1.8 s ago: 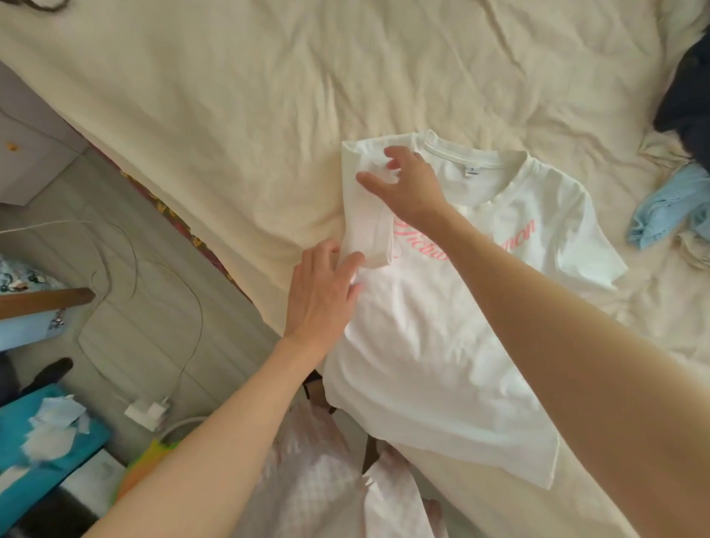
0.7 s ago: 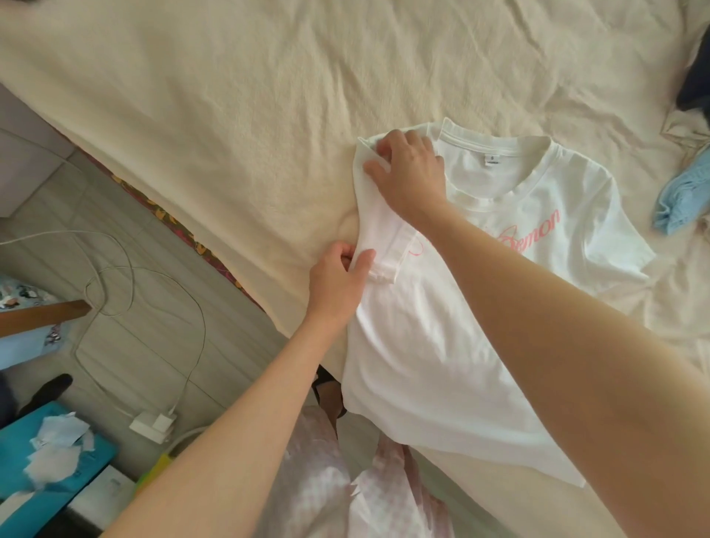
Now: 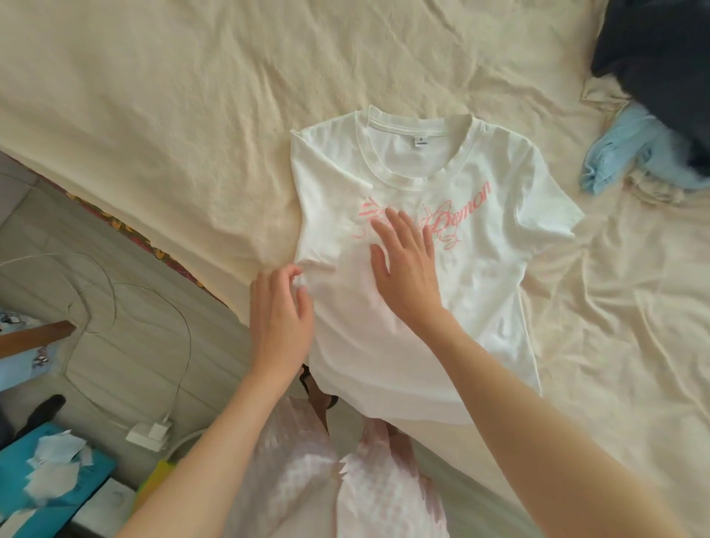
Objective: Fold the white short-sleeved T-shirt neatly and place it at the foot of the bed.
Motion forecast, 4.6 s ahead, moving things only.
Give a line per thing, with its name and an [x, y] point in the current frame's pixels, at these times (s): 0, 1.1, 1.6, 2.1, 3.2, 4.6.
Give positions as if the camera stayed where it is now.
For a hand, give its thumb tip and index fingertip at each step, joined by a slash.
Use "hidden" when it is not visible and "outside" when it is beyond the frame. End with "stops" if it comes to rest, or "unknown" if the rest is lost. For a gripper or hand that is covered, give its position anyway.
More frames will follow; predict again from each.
white short-sleeved T-shirt: [419, 272] [445, 284] [437, 280] [438, 275] [420, 279] [414, 291]
left hand: [301, 285]/[301, 271] [472, 157]/[455, 163] [532, 148]/[518, 131] [503, 149]/[509, 159] [466, 176]/[454, 171] [324, 443]/[320, 440]
right hand: [378, 246]/[375, 220] [486, 280]/[491, 267] [524, 267]/[508, 243] [531, 267]/[514, 242] [501, 261]/[490, 250] [515, 427]/[511, 422]

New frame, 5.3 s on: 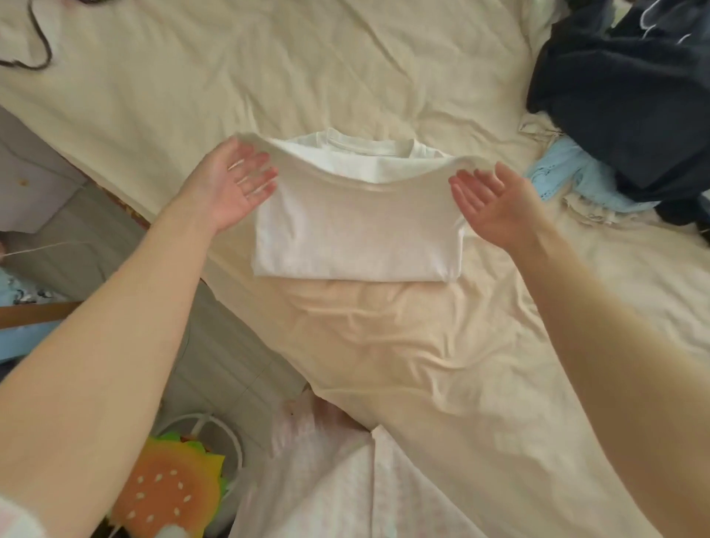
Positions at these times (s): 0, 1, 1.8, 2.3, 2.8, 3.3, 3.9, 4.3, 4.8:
white short-sleeved T-shirt: [357, 216] [357, 253] [417, 254] [414, 262] [415, 266] [410, 245] [409, 248] [410, 249] [431, 339]
left hand: [241, 138]/[254, 147] [256, 296]/[255, 290] [401, 329]/[413, 304] [351, 347]/[364, 331] [356, 328]/[371, 316] [373, 212]/[367, 222] [367, 227]/[349, 232] [368, 236]/[362, 234] [380, 304]/[380, 300]
right hand: [490, 166]/[472, 174] [446, 310]/[448, 308] [471, 299]/[463, 306] [453, 316]/[458, 318] [442, 325]/[443, 330] [452, 228]/[460, 207] [453, 247]/[468, 229] [452, 247]/[450, 254] [484, 356]/[478, 353]

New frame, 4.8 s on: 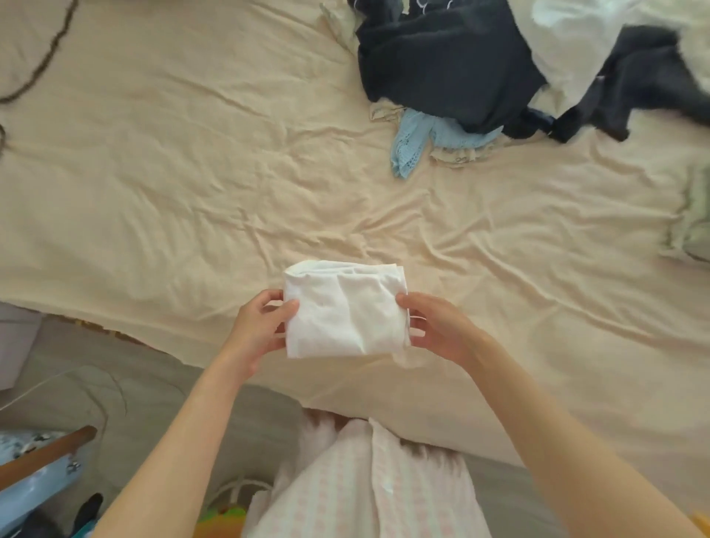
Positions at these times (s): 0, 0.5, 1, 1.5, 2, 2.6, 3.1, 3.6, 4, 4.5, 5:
white short-sleeved T-shirt: [346, 310] [560, 469] outside outside outside outside outside outside outside stops
left hand: [295, 301]/[294, 298] [511, 431]/[511, 424] outside outside outside outside outside outside outside outside outside
right hand: [394, 304]/[387, 304] [633, 506]/[630, 499] outside outside outside outside outside outside outside outside outside

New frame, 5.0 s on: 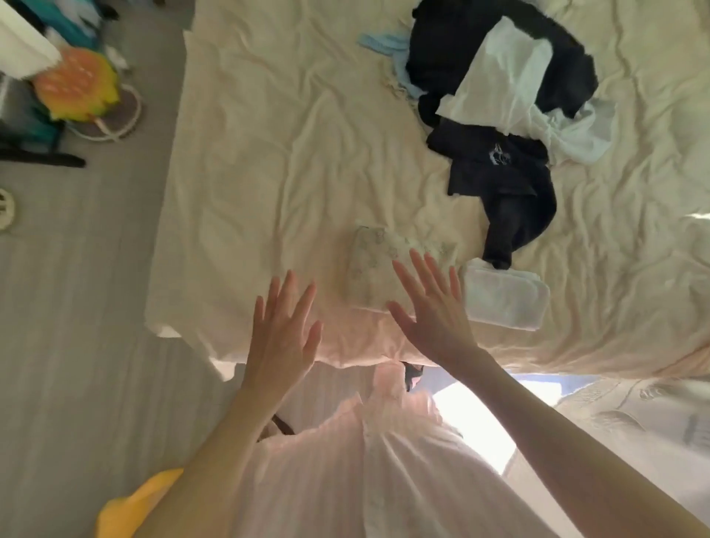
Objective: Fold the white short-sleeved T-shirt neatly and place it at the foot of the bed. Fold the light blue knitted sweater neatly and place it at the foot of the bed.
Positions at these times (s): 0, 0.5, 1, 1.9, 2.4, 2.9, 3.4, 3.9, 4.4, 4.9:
light blue knitted sweater: [394, 53] [394, 53] [394, 53] [394, 53] [394, 53] [404, 47] outside outside outside outside
left hand: [319, 320]/[313, 280] [1, 353]/outside outside outside outside [303, 6]/outside outside outside outside outside
right hand: [387, 300]/[395, 258] [125, 313]/[139, 269] [45, 164]/[75, 135] outside outside [380, 40]/[397, 48] outside outside outside outside

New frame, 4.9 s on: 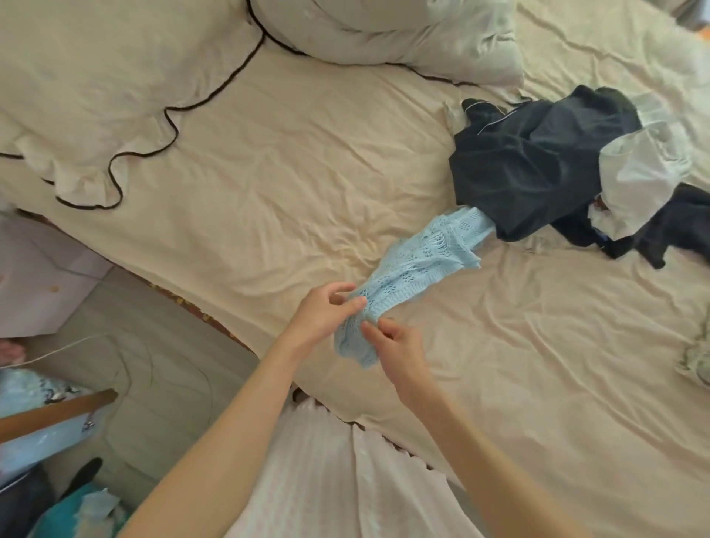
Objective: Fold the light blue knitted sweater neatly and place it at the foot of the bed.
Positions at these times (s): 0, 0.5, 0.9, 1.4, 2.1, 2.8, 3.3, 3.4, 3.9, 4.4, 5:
light blue knitted sweater: [413, 270] [392, 264] [381, 286] [377, 297] [388, 298] [449, 182] hidden hidden hidden hidden hidden
left hand: [366, 298]/[360, 291] [300, 283]/[305, 291] [304, 343]/[308, 354] [349, 320]/[337, 300] [380, 283]/[383, 272] [469, 73]/[456, 46] unknown
right hand: [362, 324]/[364, 342] [420, 288]/[425, 291] [410, 234]/[416, 246] [359, 359]/[359, 372] [407, 237]/[414, 238] outside unknown

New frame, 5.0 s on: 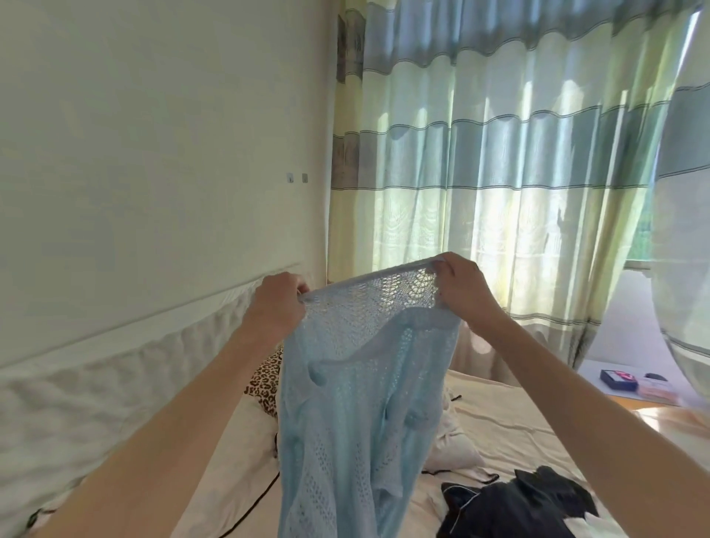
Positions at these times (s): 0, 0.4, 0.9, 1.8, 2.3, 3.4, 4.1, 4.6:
light blue knitted sweater: [361, 410] [372, 436] [379, 462] outside hidden outside outside outside
left hand: [294, 296]/[307, 293] [253, 291]/[262, 288] [262, 325]/[264, 325] outside outside [292, 525]/[281, 529] outside outside
right hand: [437, 259]/[423, 269] [474, 306]/[459, 301] [482, 336]/[481, 348] outside outside [413, 518]/[424, 531] outside outside

